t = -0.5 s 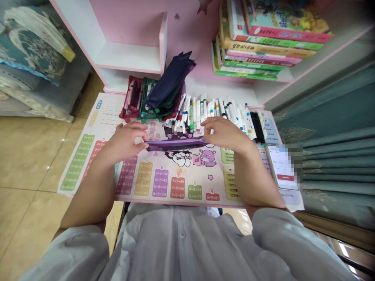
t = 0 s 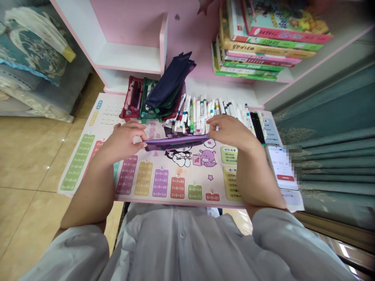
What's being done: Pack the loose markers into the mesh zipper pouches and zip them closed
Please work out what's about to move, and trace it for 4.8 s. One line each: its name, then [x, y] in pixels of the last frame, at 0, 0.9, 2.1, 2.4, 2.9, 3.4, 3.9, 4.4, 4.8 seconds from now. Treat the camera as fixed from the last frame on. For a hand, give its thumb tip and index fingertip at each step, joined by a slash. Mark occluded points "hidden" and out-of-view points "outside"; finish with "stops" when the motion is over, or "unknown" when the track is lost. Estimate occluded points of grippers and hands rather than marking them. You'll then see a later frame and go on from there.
purple mesh pouch: [177, 143] [178, 141] [166, 146] [142, 112] [124, 99] [135, 96] [139, 90] stops
navy mesh pouch: [168, 80] [168, 80] [168, 80] [168, 80] [168, 80] [168, 80] [168, 80] [168, 84] [179, 76]
left hand: [144, 143]/[144, 143] [145, 143]/[144, 144] [160, 142]/[160, 147] [123, 116]/[124, 120] [110, 94]/[107, 95] [126, 86]/[121, 86] [136, 86]/[137, 91] [156, 99]/[151, 99] [154, 97]/[150, 100]
right hand: [212, 134]/[216, 136] [215, 133]/[219, 136] [181, 139]/[178, 145] [183, 133]/[179, 128] [212, 110]/[209, 112] [200, 116]/[198, 119] [178, 133]/[175, 135] [175, 138]/[172, 139] [184, 130]/[185, 121]

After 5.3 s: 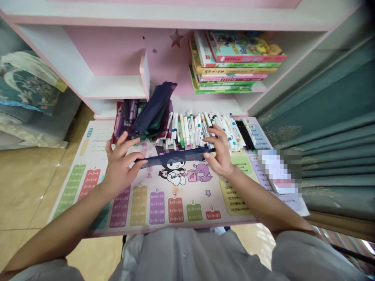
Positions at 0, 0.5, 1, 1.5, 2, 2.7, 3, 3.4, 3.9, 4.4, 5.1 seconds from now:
navy mesh pouch: [177, 158] [169, 167] [172, 167] [169, 168] [167, 169] [168, 169] [168, 169] [168, 169] [170, 168] [171, 167] [176, 166]
left hand: [145, 158]/[143, 161] [144, 166]/[140, 168] [188, 160]/[186, 166] [187, 165]/[184, 170] [186, 165]/[183, 172] [183, 165]/[181, 171] [182, 164]/[179, 171] [182, 164]/[178, 171] [180, 164]/[176, 171] [178, 163]/[173, 170] [176, 163]/[172, 169]
right hand: [205, 153]/[204, 141] [196, 162]/[194, 162] [194, 170]/[192, 169] [194, 171]/[193, 170] [195, 171]/[194, 170] [196, 170]/[195, 169] [196, 170]/[195, 169] [196, 169]/[196, 169] [197, 170]/[198, 169] [198, 169]/[199, 168] [199, 168]/[202, 167]

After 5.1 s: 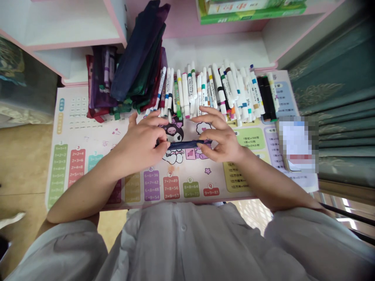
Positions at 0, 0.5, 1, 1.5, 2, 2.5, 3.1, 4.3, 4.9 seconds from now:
left hand: [166, 142]/[162, 150] [165, 142]/[159, 150] [162, 142]/[154, 151] [158, 141]/[151, 150] [153, 139]/[146, 148] [149, 139]/[143, 147] [144, 139]/[135, 146] [125, 137]/[121, 146] [128, 139]/[111, 130]
right hand: [197, 146]/[200, 145] [199, 145]/[204, 145] [200, 146]/[206, 146] [200, 147]/[209, 146] stops

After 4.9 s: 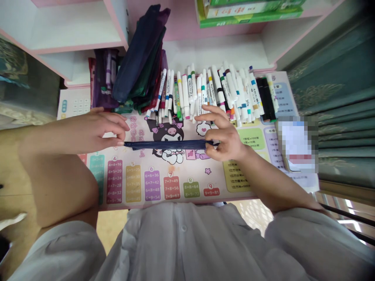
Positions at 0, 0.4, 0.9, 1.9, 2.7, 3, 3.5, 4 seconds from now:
navy mesh pouch: [169, 144] [168, 145] [163, 153] [166, 165] [162, 157] [163, 155] [166, 161] [169, 160]
green marker: [178, 101] [178, 101] [178, 101] [178, 101] [178, 101] [174, 99] [167, 159] [168, 157]
left hand: [129, 139]/[113, 131] [125, 140]/[118, 144] [151, 149]/[144, 153] [158, 163]/[155, 174] [152, 158]/[149, 172] [156, 160]/[152, 173] [159, 161]/[158, 172] [158, 155]/[156, 165]
right hand: [203, 146]/[210, 146] [202, 146]/[210, 146] [201, 143]/[199, 144] [180, 163]/[166, 163] [173, 111]/[178, 111] [180, 113]/[182, 116] [175, 170]/[180, 177] [167, 159]/[168, 157]

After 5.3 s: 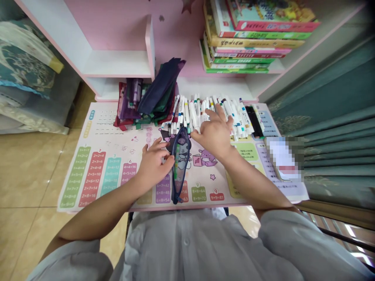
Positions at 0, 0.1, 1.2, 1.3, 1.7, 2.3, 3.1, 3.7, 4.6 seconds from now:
white marker with teal band: [199, 123] [198, 130] [181, 155] [181, 153] [177, 156] stops
white marker with yellow band: hidden hidden hidden hidden [189, 108] [188, 111] [180, 150] [177, 154] [177, 154]
right hand: [196, 131]/[198, 135] [198, 136]/[201, 142] [178, 165]/[180, 166] [180, 158]/[181, 161] [187, 114]/[190, 114] [188, 119]/[191, 121] [180, 163]/[181, 163] [183, 113]/[185, 116] [185, 118]/[187, 124]

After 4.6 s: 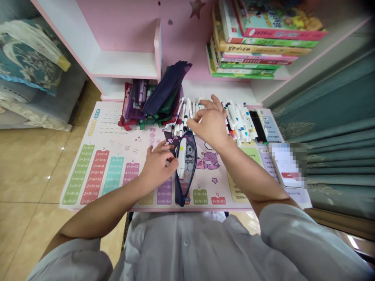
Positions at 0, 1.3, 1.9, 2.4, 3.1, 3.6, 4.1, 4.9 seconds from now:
white marker: [191, 114] [184, 159] [184, 158] [184, 158] hidden hidden hidden hidden
white marker with blue band: hidden hidden [188, 112] [189, 114] [183, 151] [182, 151] [182, 155] [182, 155]
right hand: [190, 120]/[191, 126] [184, 151]/[186, 156] [184, 114]/[190, 111] [188, 119]/[191, 121] [184, 163]/[183, 161] [181, 154]/[181, 158] [178, 119]/[183, 119] [179, 117]/[185, 110]

